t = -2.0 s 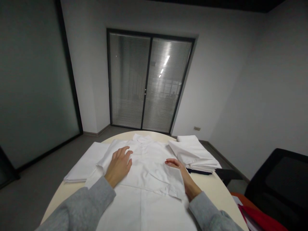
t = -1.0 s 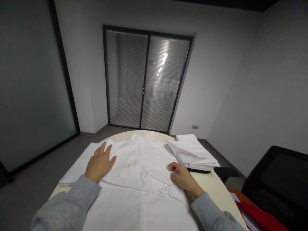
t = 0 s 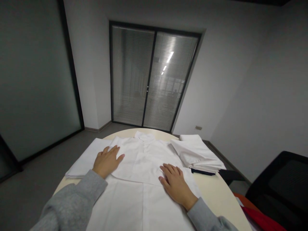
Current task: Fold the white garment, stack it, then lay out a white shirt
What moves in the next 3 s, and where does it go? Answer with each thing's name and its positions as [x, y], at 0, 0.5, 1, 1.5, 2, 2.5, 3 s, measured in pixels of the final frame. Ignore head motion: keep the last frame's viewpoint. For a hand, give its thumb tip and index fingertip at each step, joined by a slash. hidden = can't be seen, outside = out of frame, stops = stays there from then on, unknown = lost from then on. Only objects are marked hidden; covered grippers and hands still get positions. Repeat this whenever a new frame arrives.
right hand: [162, 178]/[159, 169] [162, 177]/[160, 169] [162, 178]/[160, 169] [162, 178]/[160, 169] [162, 178]/[160, 169] [166, 173]/[167, 167] [166, 174]/[169, 168]

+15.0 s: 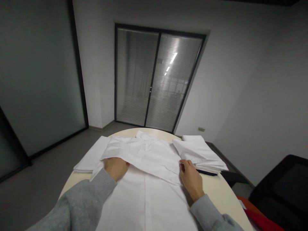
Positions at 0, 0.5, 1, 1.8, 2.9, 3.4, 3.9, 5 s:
right hand: [182, 165]/[180, 163] [181, 168]/[179, 168] [182, 169]/[180, 168] [180, 169]/[179, 168] [180, 170]/[179, 168] [192, 161]/[194, 155] unknown

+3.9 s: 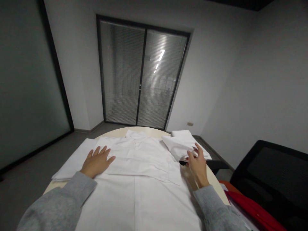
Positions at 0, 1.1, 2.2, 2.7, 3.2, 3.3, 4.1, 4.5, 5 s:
white collared long-sleeve shirt: hidden [135, 176] [136, 179] [137, 179] [136, 179] [136, 179] [143, 181] [142, 177] [140, 174]
left hand: [113, 157]/[109, 150] [117, 149]/[119, 144] [115, 148]/[114, 141] unknown

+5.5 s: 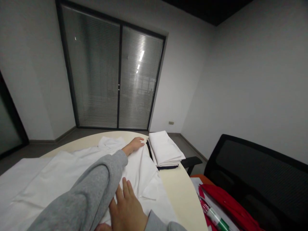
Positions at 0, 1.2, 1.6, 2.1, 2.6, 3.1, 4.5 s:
white collared long-sleeve shirt: [106, 187] [99, 202] [100, 200] [103, 195] [103, 196] [92, 203] [90, 204]
left hand: [146, 144]/[144, 141] [112, 177]/[116, 166] [122, 167]/[119, 165] [122, 161]/[122, 161] [109, 195]/[115, 176] outside/[54, 223] outside
right hand: outside/[106, 187] [142, 183]/[134, 174] [132, 185]/[133, 170] [130, 185]/[133, 170] [128, 185]/[133, 169] [128, 186]/[135, 169] [88, 206]/[92, 186]

